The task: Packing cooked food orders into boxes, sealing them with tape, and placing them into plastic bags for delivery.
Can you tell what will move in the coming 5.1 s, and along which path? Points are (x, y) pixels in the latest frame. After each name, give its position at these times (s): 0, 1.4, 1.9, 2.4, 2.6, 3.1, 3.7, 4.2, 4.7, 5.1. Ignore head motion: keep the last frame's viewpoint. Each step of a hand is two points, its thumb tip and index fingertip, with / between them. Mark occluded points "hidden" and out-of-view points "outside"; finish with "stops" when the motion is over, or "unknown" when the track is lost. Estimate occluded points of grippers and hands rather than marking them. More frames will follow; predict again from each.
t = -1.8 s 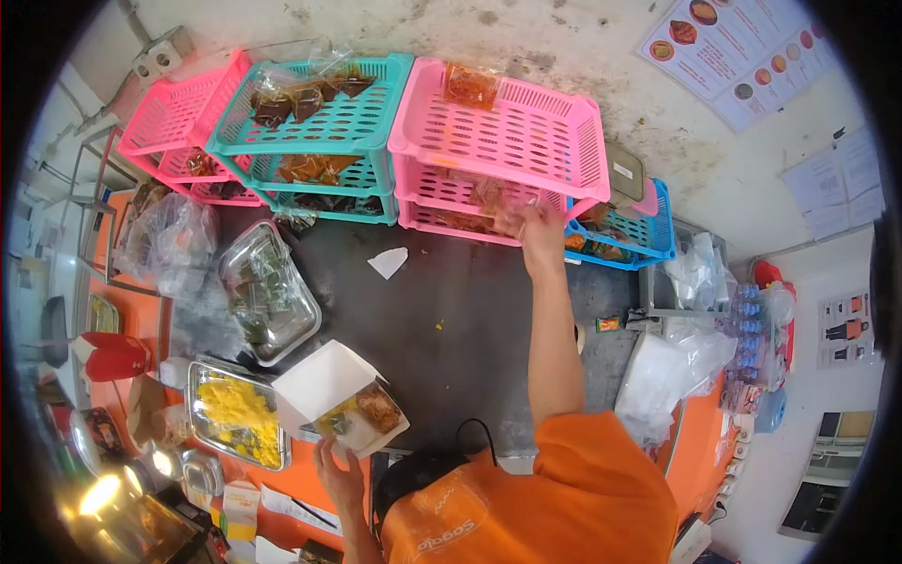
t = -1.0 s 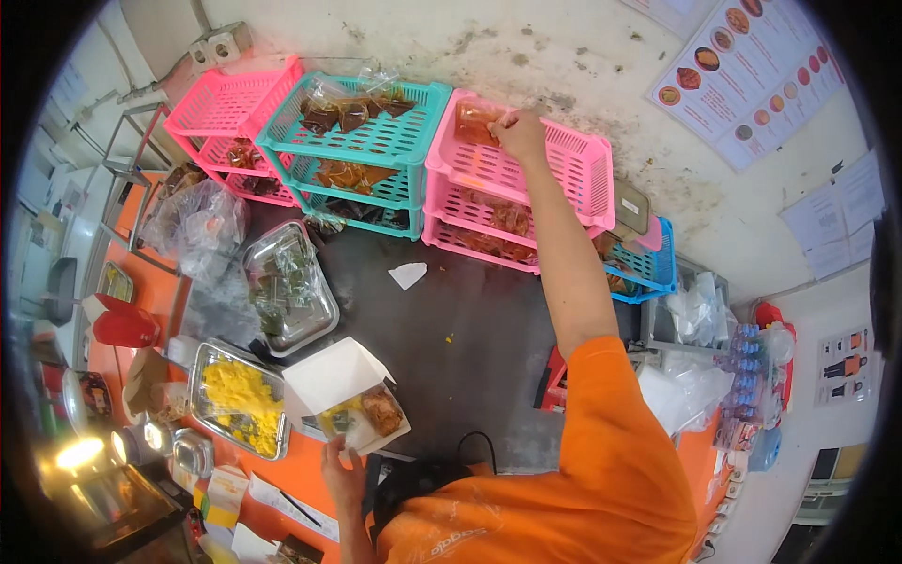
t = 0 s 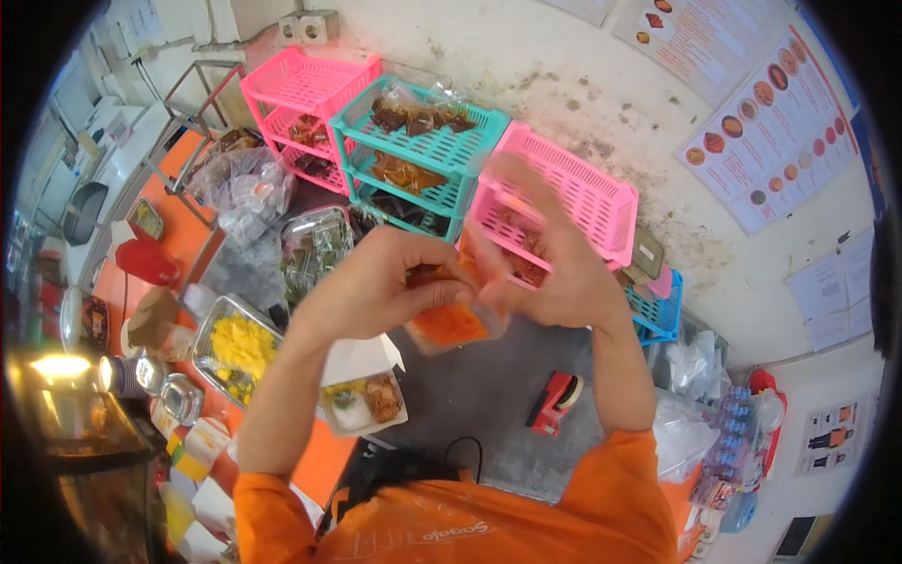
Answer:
red cardboard meal box: (361, 396) (361, 396) (361, 396) (361, 396) (361, 396) (356, 410) (329, 458) (299, 457) (316, 455) (321, 470)
orange sauce packet: (471, 262) (407, 372) (370, 346) (357, 437) (340, 398) (352, 413) hidden hidden hidden hidden
orange sauce packet: (448, 324) (294, 360) hidden hidden hidden hidden hidden hidden hidden hidden
left hand: (461, 282)/(464, 272) (277, 344)/(282, 344) (355, 334)/(337, 311) (363, 437)/(364, 437) (340, 411)/(347, 410) (336, 445)/(324, 432) (316, 481)/(302, 468) (295, 471)/(285, 451) (308, 458)/(283, 439) (332, 474)/(303, 438)
right hand: (484, 239)/(510, 167) (398, 368)/(405, 365) (413, 309)/(416, 302) (365, 434)/(364, 410) (345, 424)/(334, 400) (391, 358)/(399, 356) (372, 432)/(369, 424) (345, 412)/(335, 431) (342, 414)/(351, 411) (335, 447)/(330, 421)

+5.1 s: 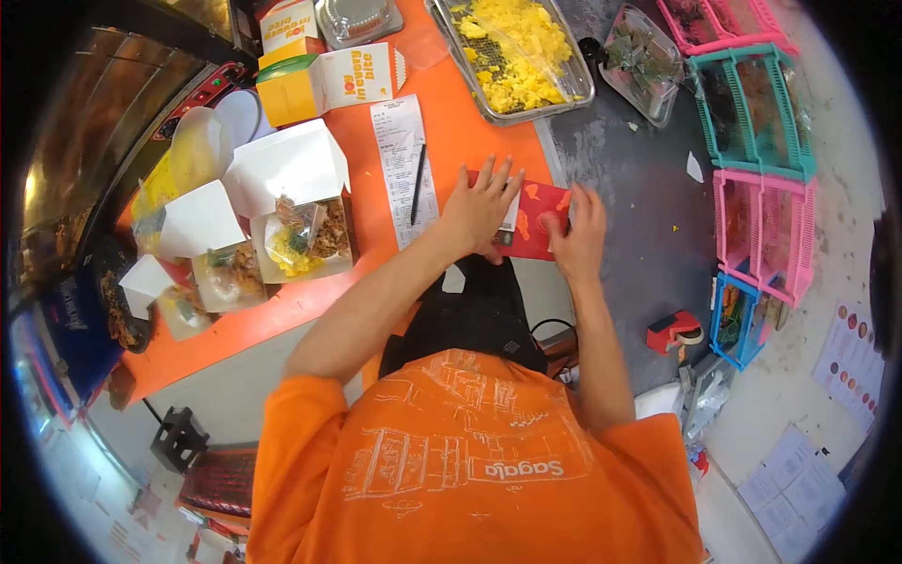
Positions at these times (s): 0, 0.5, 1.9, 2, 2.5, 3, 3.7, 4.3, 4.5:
red cardboard meal box: (530, 220) (518, 215) (611, 249) (621, 253) (647, 280) stops
black pen: (417, 185) (417, 185) (417, 185) (417, 185) (417, 185) (417, 185) (417, 185) (434, 185) (445, 182)
left hand: (495, 230)/(519, 168) (513, 253)/(521, 198) (585, 260)/(626, 211) (598, 261)/(638, 222) (612, 296)/(637, 292) (618, 297)/(638, 290) (422, 234)/(397, 190) (438, 244)/(397, 194) (438, 245)/(396, 196)
right hand: (549, 208)/(576, 181) (544, 242)/(528, 202) (599, 277)/(625, 224) (609, 276)/(634, 235) (664, 337)/(656, 331) (619, 294)/(603, 297) (427, 191)/(446, 189) (426, 187)/(430, 181) (432, 187)/(435, 181)

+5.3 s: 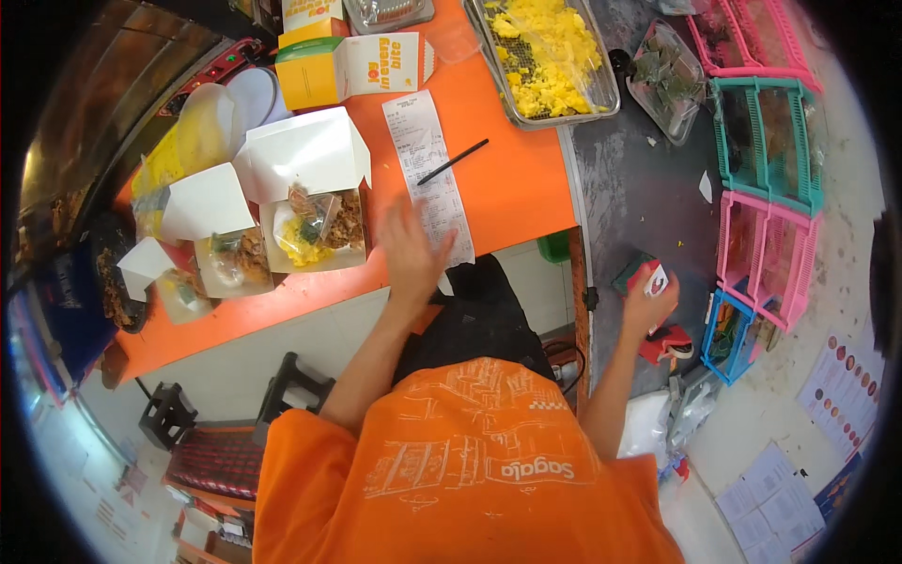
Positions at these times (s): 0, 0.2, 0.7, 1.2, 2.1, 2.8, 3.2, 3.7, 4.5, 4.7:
red cardboard meal box: (645, 286) (649, 293) (644, 291) (637, 290) (656, 307) (652, 302) (661, 307) stops
plain white wrapped rice ball: hidden hidden hidden hidden hidden (620, 292) (633, 290) (674, 305) (150, 382) (111, 364)
left hand: (461, 237)/(439, 201) (614, 300)/(624, 290) (646, 293)/(650, 285) (625, 296)/(653, 280) (634, 296)/(658, 290) (677, 262)/(687, 243) (462, 310)/(455, 294) (377, 376)/(366, 367) (143, 413)/(138, 393) (108, 408)/(105, 402)
right hand: (640, 263)/(659, 266) (634, 304)/(650, 302) (625, 321)/(636, 313) (610, 326)/(629, 314) (658, 319)/(671, 305) (626, 308)/(632, 305) (623, 285)/(659, 273) (683, 299)/(689, 287) (148, 388)/(149, 374) (104, 380)/(104, 365)

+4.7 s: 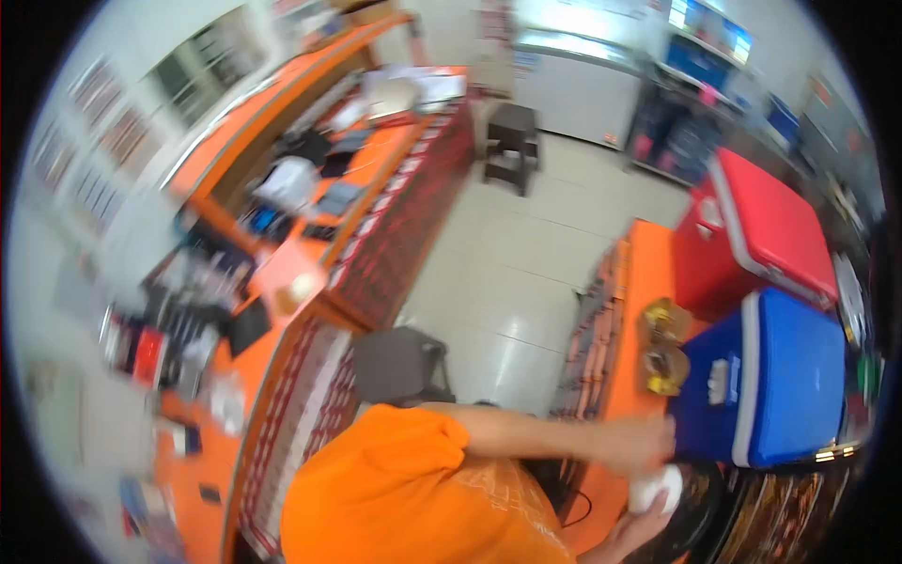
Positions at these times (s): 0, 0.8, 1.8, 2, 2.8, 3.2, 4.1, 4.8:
plain white wrapped rice ball: (655, 489) (688, 218) hidden hidden hidden hidden hidden hidden
rice ball in red-printed wrapper: hidden hidden hidden hidden (733, 396) (664, 548) outside outside
blue cooler lid: (796, 378) (796, 378) (759, 412) (815, 358) (828, 222) (843, 372) hidden hidden
left hand: (655, 461)/(663, 440) (780, 152)/(781, 154) (747, 247)/(783, 248) (775, 308)/(828, 280) (813, 228)/(811, 181) (812, 364)/(848, 360) outside outside
right hand: (664, 487)/(668, 477) (681, 217)/(703, 230) (785, 453)/(756, 500) unknown

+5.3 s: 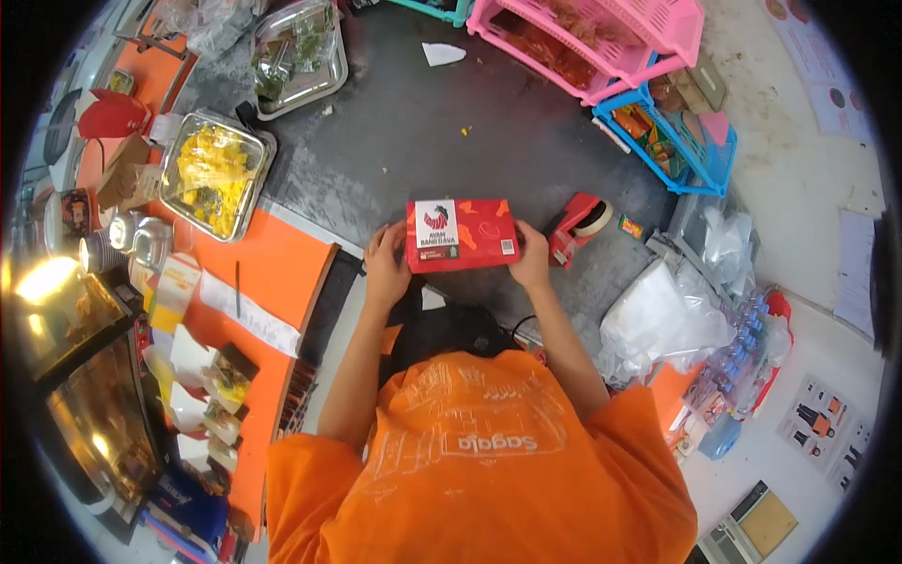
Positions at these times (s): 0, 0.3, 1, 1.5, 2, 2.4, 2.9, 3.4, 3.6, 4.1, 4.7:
red cardboard meal box: (461, 234) (460, 242) (461, 233) (467, 230) (462, 232) (464, 230) (463, 232) (458, 229) (476, 208) (476, 187) (476, 187)
left hand: (412, 245)/(400, 218) (433, 244)/(406, 201) (456, 267)/(464, 226) (464, 261)/(468, 249) (437, 259)/(456, 221) (428, 260)/(438, 242) (430, 260)/(438, 245) (428, 259)/(433, 243) (438, 245)/(443, 227) (262, 390)/(261, 392) (251, 389)/(243, 396)
right hand: (506, 234)/(507, 217) (504, 241)/(510, 223) (504, 255)/(509, 228) (538, 263)/(538, 266) (480, 274)/(493, 261) (456, 265)/(457, 241) (466, 258)/(457, 271) (474, 270)/(484, 259) (476, 245)/(482, 233) (298, 347)/(288, 323) (249, 365)/(252, 356)

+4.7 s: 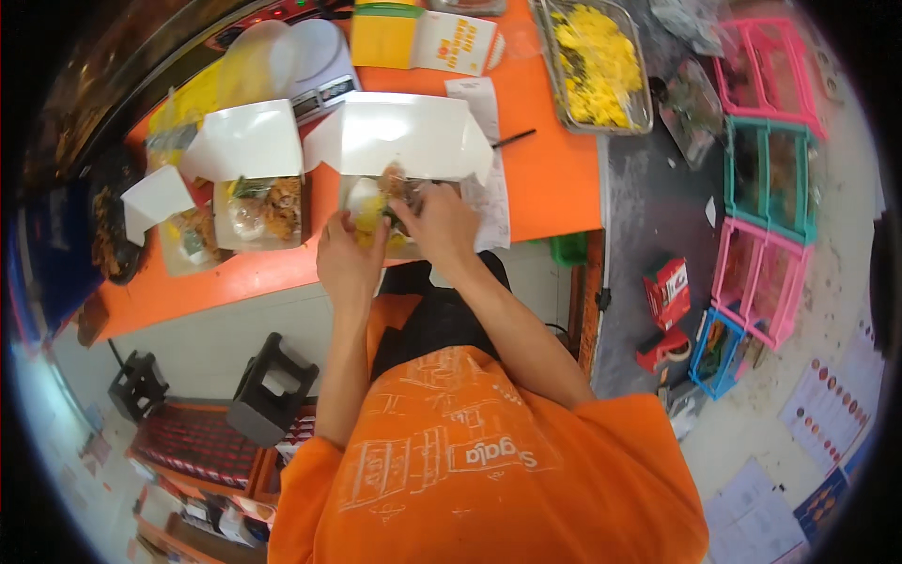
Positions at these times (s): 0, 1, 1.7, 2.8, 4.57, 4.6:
red cardboard meal box: (399, 209) (387, 224) (401, 231) (402, 233) (677, 303) (676, 302)
left hand: (373, 227)/(343, 219) (344, 270)/(338, 253) (319, 229)/(314, 219) (370, 263)/(366, 205) (656, 313)/(696, 292) (657, 316)/(695, 292)
right hand: (412, 206)/(427, 201) (446, 243)/(453, 221) (465, 188)/(468, 175) (425, 265)/(400, 214) (655, 303)/(641, 301) (652, 303)/(639, 301)

